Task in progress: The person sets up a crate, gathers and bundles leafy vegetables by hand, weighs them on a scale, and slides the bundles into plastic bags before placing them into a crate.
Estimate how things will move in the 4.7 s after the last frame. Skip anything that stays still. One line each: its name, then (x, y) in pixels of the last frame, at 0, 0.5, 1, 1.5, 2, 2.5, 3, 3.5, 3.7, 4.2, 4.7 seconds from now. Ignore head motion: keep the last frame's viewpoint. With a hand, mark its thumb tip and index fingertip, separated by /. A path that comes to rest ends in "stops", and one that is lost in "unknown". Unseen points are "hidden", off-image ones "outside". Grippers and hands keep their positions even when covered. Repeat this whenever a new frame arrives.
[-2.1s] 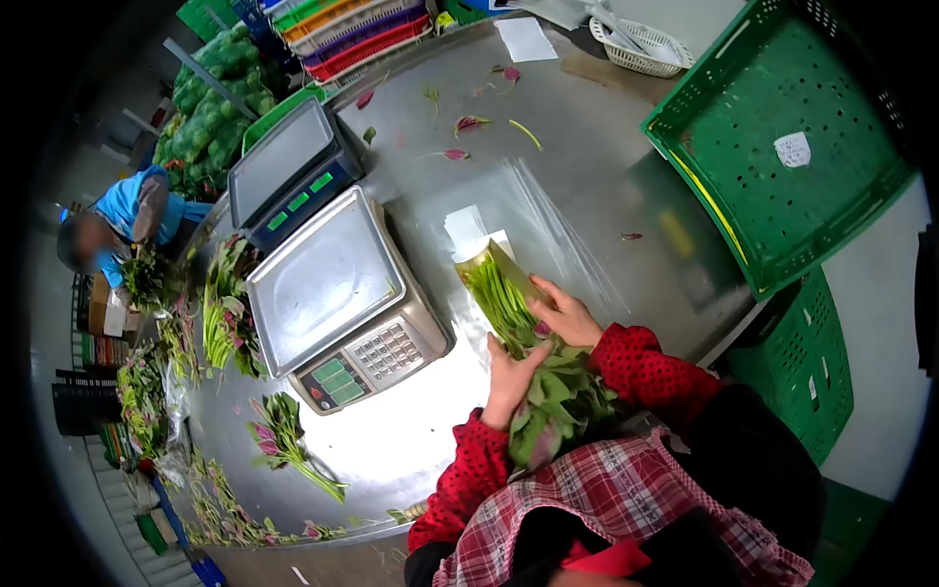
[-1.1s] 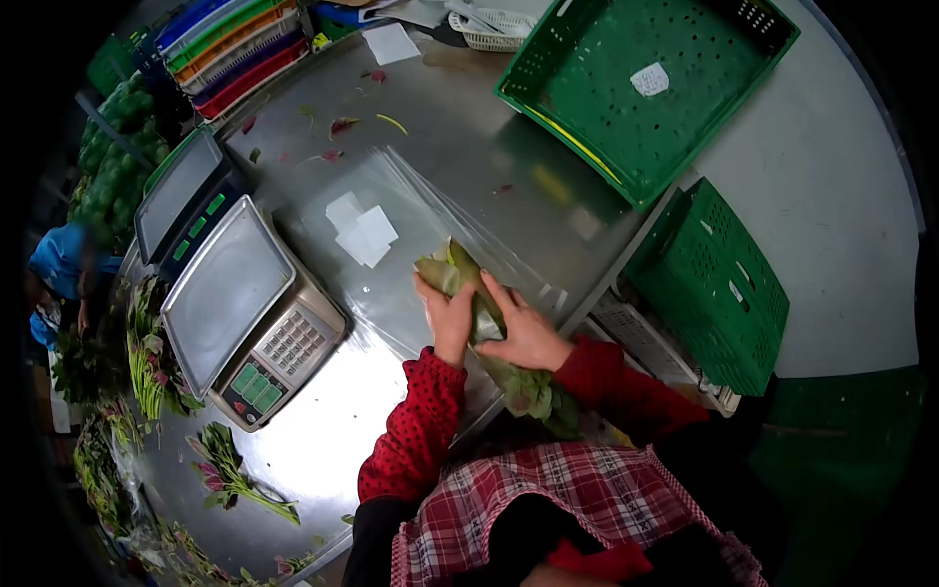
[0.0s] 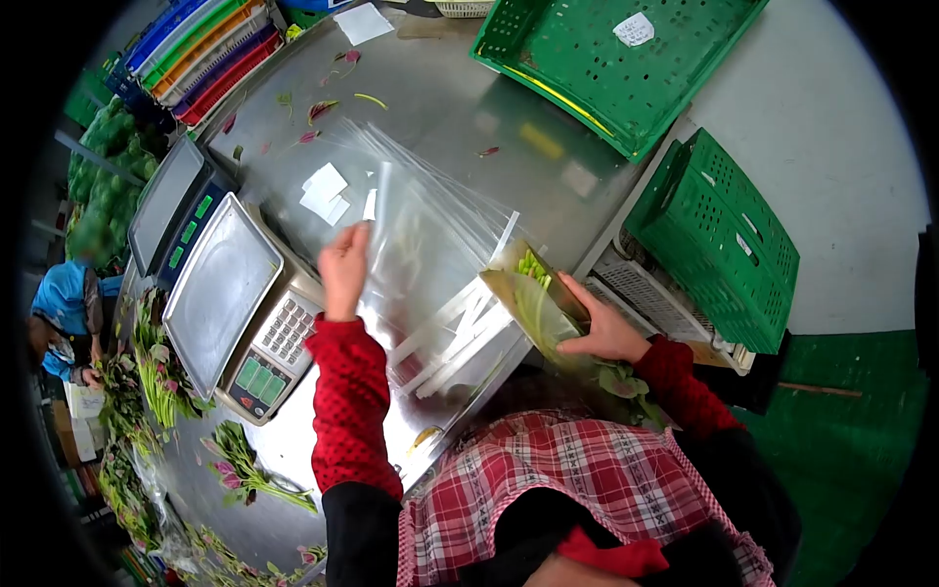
bunch of leafy amaranth: (575, 335) (552, 333) (520, 342) (458, 371) (448, 364) (346, 389) (293, 208) (360, 274) (405, 309) (477, 350) (496, 363)
translucent brown wrapping sheet: (546, 316) (519, 315) (499, 332) (439, 309) (437, 296) (382, 270) (385, 134) outside (393, 103) stops
clear plastic bag: (411, 257) (417, 267) (408, 250) (397, 286) (399, 291) (366, 411) (352, 322) (386, 296) (409, 337) (489, 368) (513, 378)
left hand: (365, 225)/(372, 225) (429, 286)/(426, 279) (465, 275)/(469, 263) (392, 350)/(378, 339) (413, 388)/(400, 339) (302, 438)/(231, 396) (299, 354)/(269, 321) (302, 348)/(282, 351) (306, 323)/(287, 324) (523, 502)/(530, 488) (529, 488)/(535, 489)
right hand: (566, 349)/(565, 271) (544, 349)/(535, 272) (482, 331)/(471, 266) (450, 311)/(445, 278) (480, 350)/(449, 307) (450, 333)/(349, 298) (281, 286)/(284, 256) unknown

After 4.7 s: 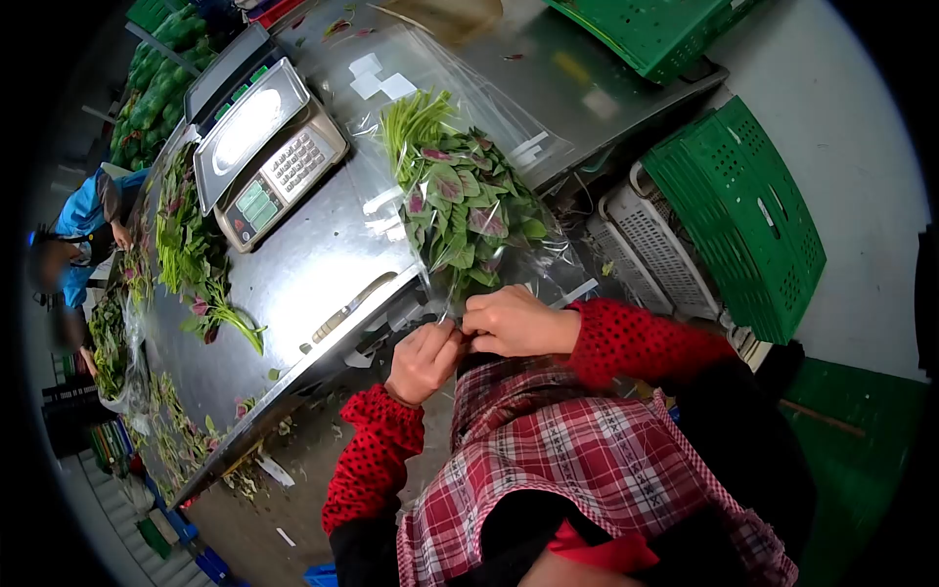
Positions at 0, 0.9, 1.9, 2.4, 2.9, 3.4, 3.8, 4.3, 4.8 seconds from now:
bunch of leafy amaranth: (458, 191) (452, 199) (451, 215) (407, 74) outside (604, 21) stops
translucent brown wrapping sheet: (445, 15) (445, 15) (445, 15) (445, 15) (445, 15) (445, 15) (382, 44) (362, 66) (362, 66)
clear plastic bag: (469, 205) (460, 216) (451, 215) (407, 74) outside (604, 21) stops
small bunch of amaranth sprigs: (220, 317) (220, 317) (220, 317) (220, 317) (220, 317) (220, 317) (220, 317) (245, 300) (233, 264)
left hand: (457, 342)/(458, 333) (429, 334)/(423, 328) (426, 321)/(390, 273) (389, 14)/(421, 29) (415, 135)/(411, 131) (402, 123)/(402, 127) (235, 306)/(216, 322) (249, 332)/(246, 322) (145, 296)/(138, 297)
right hand: (477, 343)/(476, 331) (555, 369)/(553, 362) (514, 214)/(515, 222) (415, 124)/(494, 58) outside (415, 39)/(421, 17) (371, 78)/(382, 63) (229, 333)/(237, 344) (185, 278)/(190, 287)

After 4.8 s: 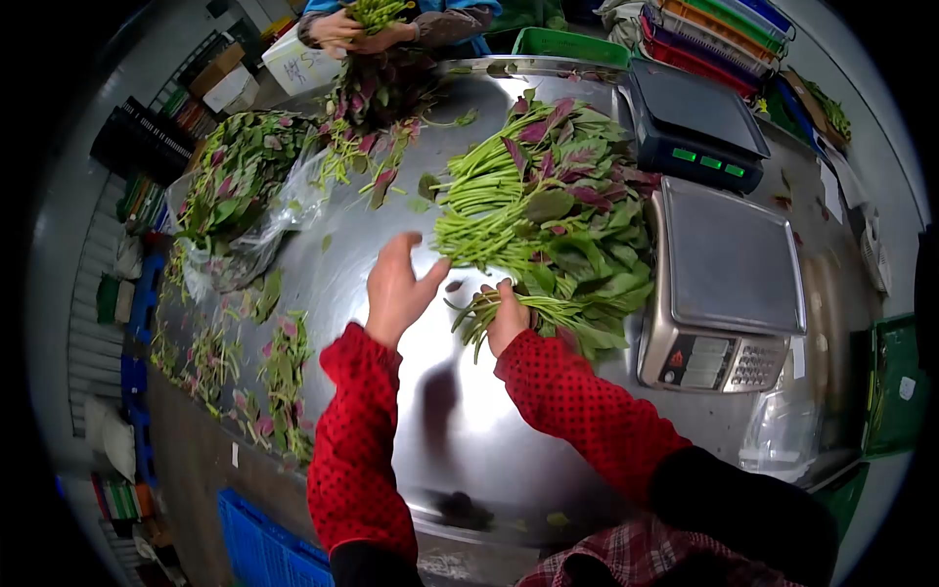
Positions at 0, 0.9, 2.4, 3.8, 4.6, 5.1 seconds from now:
translucent brown wrapping sheet: (822, 330) (822, 330) hidden (812, 411) (820, 408) (820, 408)
bunch of leafy amaranth: (543, 198) (544, 294) (746, 225) (716, 223) stops
bunch of purple-green amaranth: hidden (450, 293) (455, 323) (455, 323) (455, 323) (476, 326)
left hand: (444, 262)/(417, 239) (500, 366)/(474, 359) (564, 422)/(555, 410) (555, 408)/(547, 405) (745, 282)/(734, 283) (549, 405)/(525, 409)
right hand: (496, 282)/(480, 288) (523, 355)/(520, 337) (769, 347)/(765, 324) (787, 449)/(793, 441) (788, 257)/(785, 262) (805, 301)/(799, 299)

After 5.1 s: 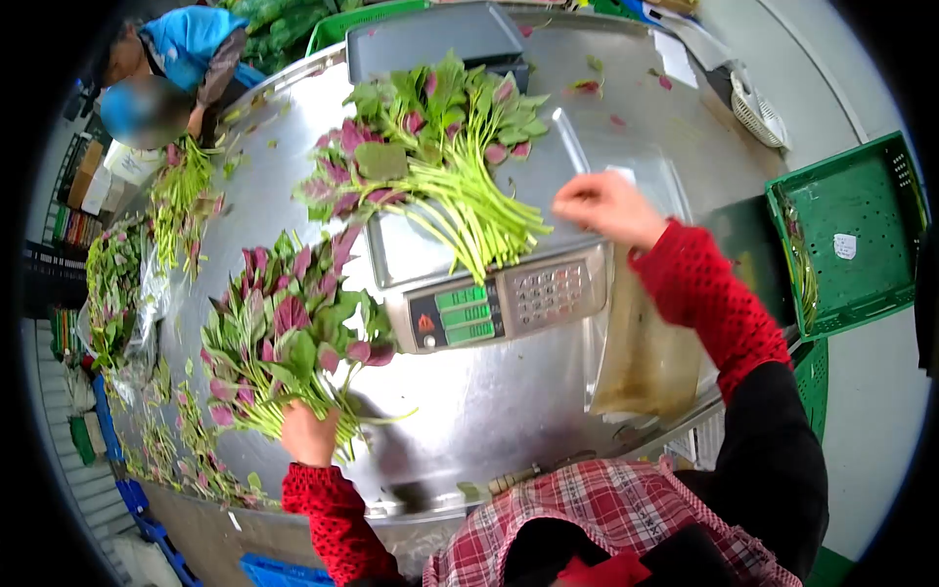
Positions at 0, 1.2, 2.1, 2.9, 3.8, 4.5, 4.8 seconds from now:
translucent brown wrapping sheet: (648, 335) hidden (643, 294) (668, 300) (696, 415) (676, 406) (665, 410)
bunch of leafy amaranth: (437, 161) (662, 303) (662, 326) (678, 345) (717, 424) (702, 421) (692, 424)
clear plastic bag: hidden hidden hidden hidden (662, 319) (698, 338) (711, 353)
left hand: (322, 402)/(304, 411) (662, 264)/(681, 233) (673, 355)/(684, 341) (705, 369)/(677, 318) (664, 350)/(668, 345) (704, 338)/(700, 330) (703, 369)/(711, 371)
right hand: (558, 206)/(558, 204) (709, 251)/(684, 227) (711, 287)/(688, 299) (714, 333)/(733, 293) (716, 458)/(747, 420) (702, 454)/(733, 406) (699, 440)/(726, 387)

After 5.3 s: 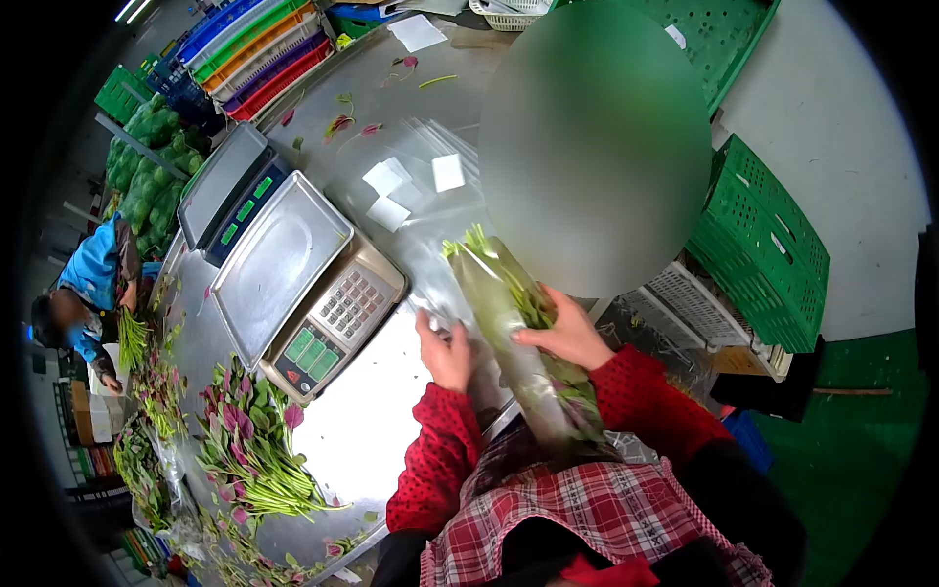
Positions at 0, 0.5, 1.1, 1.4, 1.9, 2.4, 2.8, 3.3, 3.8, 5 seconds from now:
translucent brown wrapping sheet: (516, 335) (490, 342) (480, 316) (555, 214) (477, 218) outside (477, 78) stops
bunch of leafy amaranth: (525, 340) (498, 357) (474, 330) (429, 183) (462, 214) (511, 209) (518, 226) (530, 312) (527, 353) (510, 335)
clear plastic bag: (477, 271) (473, 296) (463, 307) (433, 214) (458, 275) (509, 247) (523, 220) (544, 349) (542, 369) (517, 346)
left hand: (459, 326)/(431, 308) (439, 350)/(439, 344) (465, 444)/(461, 391) (200, 363)/(111, 183) (475, 332)/(469, 319) (375, 223)/(359, 210) (389, 188)/(352, 172) (540, 490)/(553, 475) (550, 485)/(553, 478) (501, 451)/(459, 440)
right hand: (520, 336)/(545, 284) (530, 323)/(518, 308) (565, 405)/(524, 373) outside (506, 296)/(546, 269) (665, 93)/(625, 5) (681, 175)/(671, 148) (674, 402)/(665, 393) (570, 480)/(574, 468) (611, 346)/(605, 334)

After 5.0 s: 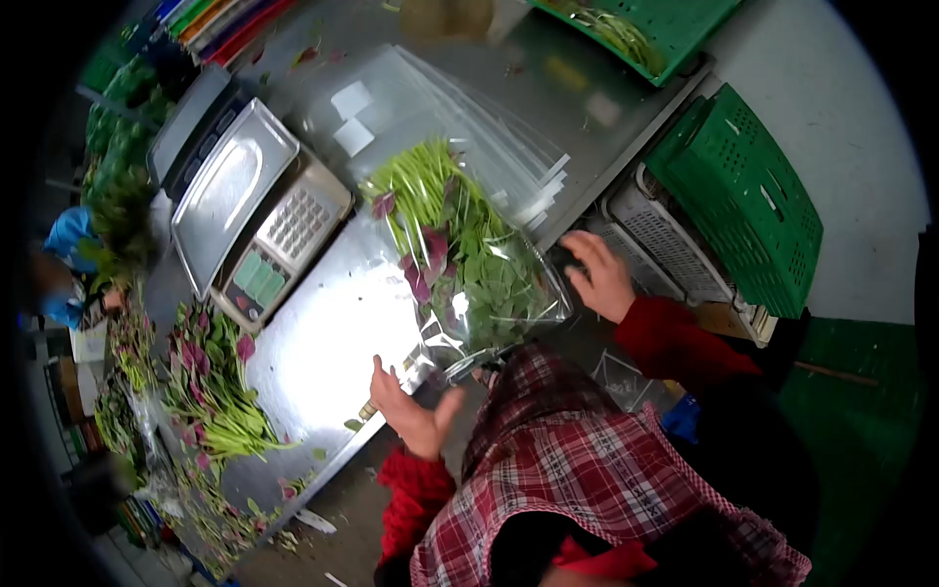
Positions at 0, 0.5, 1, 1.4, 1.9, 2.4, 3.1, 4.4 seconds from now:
translucent brown wrapping sheet: (448, 15) (448, 15) (448, 15) (448, 15) (439, 7) (376, 97) (316, 147) (316, 147)
bunch of leafy amaranth: (455, 249) (353, 152) outside (610, 18) stops
clear plastic bag: (462, 261) (357, 140) outside (610, 17) stops
bunch of purple-green amaranth: (217, 384) (217, 384) (217, 384) (217, 384) (217, 384) (217, 384) (201, 415) (209, 421)
left hand: (440, 379)/(389, 361) (145, 260)/(189, 303) (339, 232)/(353, 241) (395, 222)/(398, 228) (372, 261)/(369, 268) (275, 442)/(277, 455) (241, 457)/(245, 460) (237, 444)/(229, 438)
right hand: (570, 268)/(562, 252) (494, 184)/(459, 101) outside outside/(598, 16) (484, 31)/(480, 28) (453, 69)/(453, 50) (231, 442)/(230, 427) (223, 439)/(222, 435)

